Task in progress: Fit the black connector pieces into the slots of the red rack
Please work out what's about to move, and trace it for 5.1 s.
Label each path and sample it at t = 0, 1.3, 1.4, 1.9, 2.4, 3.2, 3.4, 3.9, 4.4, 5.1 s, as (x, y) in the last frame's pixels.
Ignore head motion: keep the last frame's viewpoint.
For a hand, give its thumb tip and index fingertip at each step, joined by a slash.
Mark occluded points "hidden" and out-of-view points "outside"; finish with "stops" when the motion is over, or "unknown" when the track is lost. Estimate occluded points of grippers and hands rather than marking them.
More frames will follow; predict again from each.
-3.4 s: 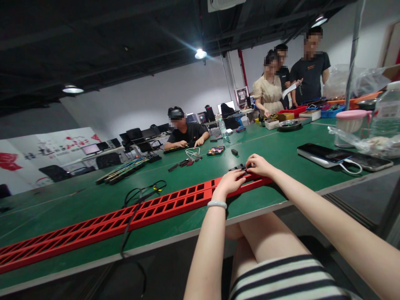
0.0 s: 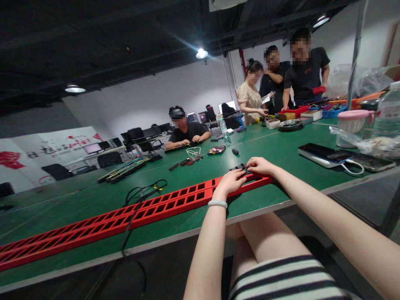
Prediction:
black connector piece: hidden hidden hidden hidden hidden hidden hidden (231, 167) (233, 168) (237, 180)
left hand: (246, 179)/(247, 172) (246, 179)/(246, 171) (241, 174)/(239, 165) (225, 170)/(224, 166) (226, 172)/(224, 168) (230, 169)/(226, 160) (228, 166)/(227, 161) (228, 167)/(226, 161) stops
right hand: (249, 170)/(246, 168) (249, 170)/(246, 171) (248, 169)/(246, 167) (236, 166)/(242, 162) (224, 174)/(231, 169) (226, 182)/(221, 160) (226, 183)/(221, 160) (236, 174)/(226, 161) (232, 175)/(229, 164) (239, 188)/(235, 179)

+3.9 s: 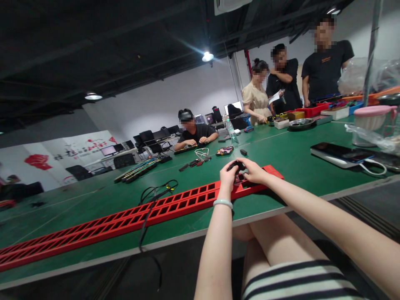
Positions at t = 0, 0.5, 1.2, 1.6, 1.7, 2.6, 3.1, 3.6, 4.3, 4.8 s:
black connector piece: (241, 166) (243, 167) (248, 179) (249, 180) (249, 180) (246, 182) stops
right hand: (246, 173)/(236, 160) (242, 174)/(239, 164) (250, 188)/(245, 178) (250, 188)/(245, 180) (249, 188)/(245, 180) (249, 188)/(245, 182) (250, 187)/(245, 181) (250, 187)/(245, 182) (247, 181)/(249, 185) (246, 181)/(249, 182)

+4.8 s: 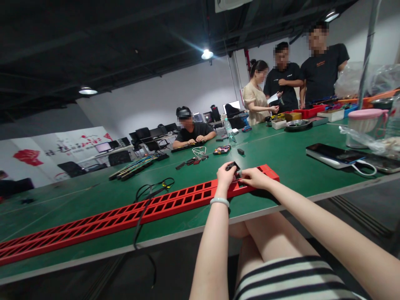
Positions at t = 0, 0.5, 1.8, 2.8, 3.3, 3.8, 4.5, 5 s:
left hand: (235, 167)/(234, 162) (241, 170)/(241, 167) (236, 169)/(236, 166) stops
right hand: (242, 180)/(244, 181) (246, 176)/(239, 166) (248, 180)/(245, 175) (249, 184)/(246, 178) (249, 185)/(246, 178) (248, 184)/(247, 181) stops

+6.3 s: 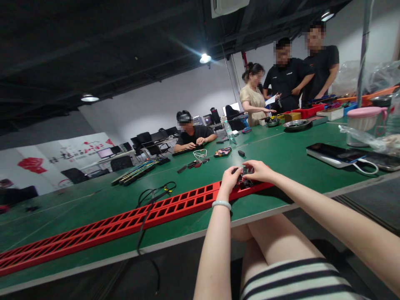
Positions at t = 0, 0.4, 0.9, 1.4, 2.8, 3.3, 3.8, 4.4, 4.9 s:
black connector piece: (235, 170) (235, 172) (235, 171) (235, 171) (235, 170) (234, 170) (241, 171) stops
left hand: (242, 169)/(243, 170) (241, 169)/(241, 171) (241, 170)/(241, 171) (242, 170)/(242, 171) (242, 170)/(242, 172) (243, 170)/(238, 169) (249, 173)/(247, 172) stops
right hand: (245, 178)/(242, 167) (251, 180)/(247, 172) (256, 184)/(251, 177) (255, 185)/(250, 178) (255, 185)/(250, 181) (254, 180)/(248, 174) (252, 180)/(242, 169) (249, 183)/(241, 171) (250, 183)/(243, 171)

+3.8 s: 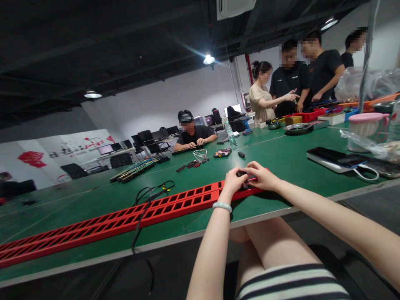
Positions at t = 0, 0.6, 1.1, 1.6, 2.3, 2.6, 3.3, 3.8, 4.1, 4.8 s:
black connector piece: (241, 173) (242, 174) (242, 174) (242, 173) (248, 178) stops
right hand: (251, 182)/(242, 171) (248, 185)/(241, 173) (249, 185)/(242, 173) (252, 182)/(247, 172) (259, 183)/(254, 177) (259, 185)/(254, 179) stops

